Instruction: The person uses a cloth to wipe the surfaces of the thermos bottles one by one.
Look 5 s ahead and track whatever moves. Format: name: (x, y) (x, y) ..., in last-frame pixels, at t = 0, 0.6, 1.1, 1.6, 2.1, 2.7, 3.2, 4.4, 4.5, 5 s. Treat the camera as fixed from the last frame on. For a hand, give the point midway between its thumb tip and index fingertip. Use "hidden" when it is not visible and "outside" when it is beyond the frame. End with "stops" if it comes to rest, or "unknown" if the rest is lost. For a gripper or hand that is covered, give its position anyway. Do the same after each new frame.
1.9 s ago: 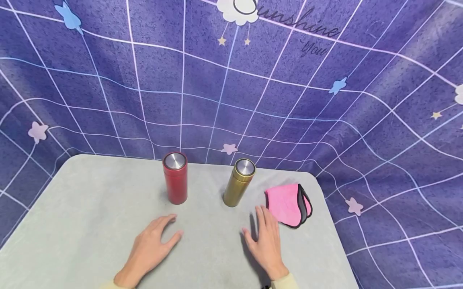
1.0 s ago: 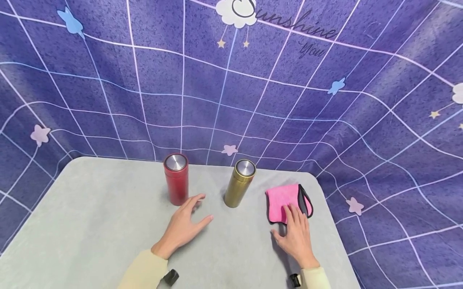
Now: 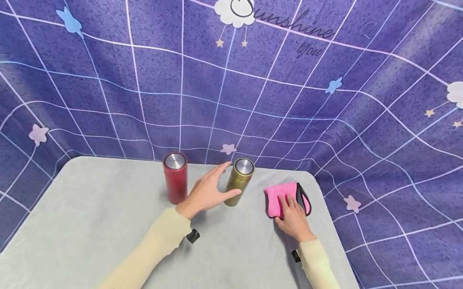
pink cloth with black trim: (287, 199) (287, 197) (287, 197) (287, 196) (285, 195) (276, 196) (274, 189) (258, 187) stops
left hand: (231, 176) (238, 170) (240, 170) (241, 169) (239, 171) (235, 173) (231, 172) (235, 174) stops
right hand: (274, 206) (278, 202) (277, 201) (278, 200) (279, 199) (269, 197) (270, 190) (249, 186) (249, 186) (252, 191)

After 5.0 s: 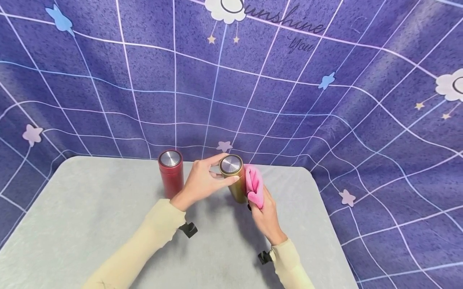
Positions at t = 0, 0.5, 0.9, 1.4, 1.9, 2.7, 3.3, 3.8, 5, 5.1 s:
gold thermos bottle: (236, 180) (235, 175) (234, 173) (234, 177) (235, 181) (234, 187) (236, 192) (235, 199) (230, 200) (229, 200)
pink cloth with black trim: (254, 186) (255, 187) (255, 188) (255, 190) (255, 186) (256, 183) (255, 187) (253, 192) (240, 192) (240, 193)
left hand: (230, 168) (227, 161) (225, 160) (227, 162) (230, 166) stops
right hand: (247, 187) (248, 189) (247, 189) (246, 194) (245, 189) (247, 183) (248, 185) (246, 192) (232, 202) (232, 202)

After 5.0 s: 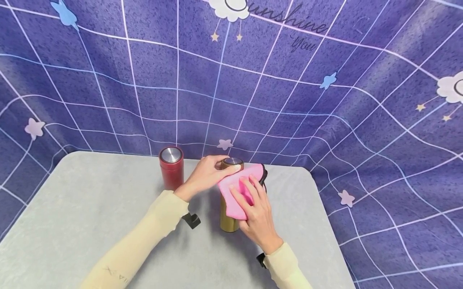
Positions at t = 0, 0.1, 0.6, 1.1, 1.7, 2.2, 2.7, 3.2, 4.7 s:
gold thermos bottle: (230, 197) (229, 198) (230, 190) (228, 187) (227, 186) (228, 184) (228, 185) (229, 182) (230, 186)
pink cloth with black trim: (240, 189) (240, 191) (236, 201) (235, 210) (234, 219) (233, 215) (232, 211) (232, 199) (252, 189)
left hand: (231, 166) (232, 166) (229, 161) (228, 158) (224, 151) (224, 149) (223, 150) (228, 156) (229, 161)
right hand: (232, 199) (232, 199) (227, 208) (227, 222) (225, 232) (223, 227) (222, 221) (223, 210) (245, 184)

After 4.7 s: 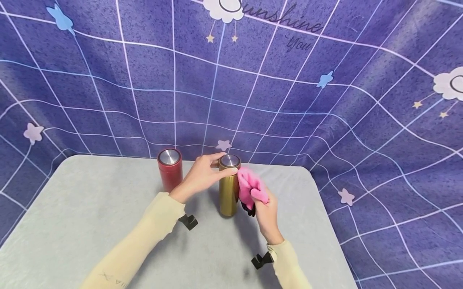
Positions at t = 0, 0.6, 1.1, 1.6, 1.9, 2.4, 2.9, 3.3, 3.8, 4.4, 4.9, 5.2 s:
pink cloth with black trim: (251, 189) (252, 171) (248, 165) (248, 168) (248, 173) (249, 177) (249, 187) (248, 188) (247, 189) (251, 178) (249, 183) (248, 187)
left hand: (228, 162) (231, 170) (232, 174) (233, 176) (234, 177) (234, 174) (234, 172) (234, 171) (236, 174) (238, 177) (234, 174) (228, 170)
right hand: (244, 185) (248, 173) (241, 170) (239, 172) (236, 174) (238, 183) (235, 185) (234, 186) (233, 181) (236, 173) (238, 176) (243, 178)

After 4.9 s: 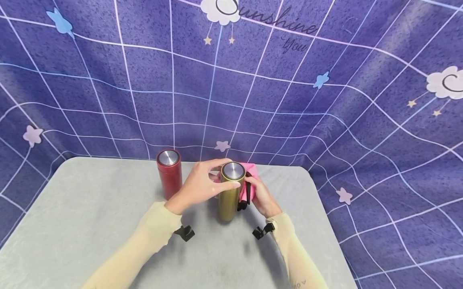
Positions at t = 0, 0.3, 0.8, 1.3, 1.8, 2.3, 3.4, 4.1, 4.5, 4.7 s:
gold thermos bottle: (229, 193) (225, 191) (222, 193) (221, 195) (224, 200) (225, 204) (228, 221) (226, 225) (221, 228) (224, 228)
pink cloth with black trim: (247, 183) (246, 187) (248, 191) (250, 193) (252, 193) (235, 190) (227, 188) (224, 189) stops
left hand: (232, 174) (226, 170) (223, 169) (221, 167) (224, 170) (223, 167) (217, 164) stops
right hand: (236, 176) (242, 178) (247, 182) (251, 187) (246, 194) (227, 194) (219, 197) (212, 199) (207, 204) (207, 203)

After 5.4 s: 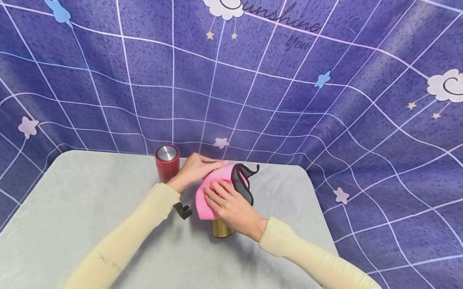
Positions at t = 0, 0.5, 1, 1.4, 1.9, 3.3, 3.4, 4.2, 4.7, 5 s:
gold thermos bottle: (221, 226) (221, 233) (217, 177) (217, 181) (217, 181) (228, 233) (228, 232) (228, 193) (227, 179) (228, 177)
pink cloth with black trim: (224, 189) (224, 197) (226, 207) (227, 215) (228, 215) (223, 195) (223, 195) (242, 191) (265, 187) (266, 185)
left hand: (218, 163) (217, 166) (216, 166) (215, 165) (214, 164) (220, 166) (220, 164) (219, 158) (226, 161) (230, 169)
right hand: (207, 198) (205, 208) (205, 220) (207, 230) (209, 230) (205, 206) (205, 207) (239, 192) (265, 181) (267, 177)

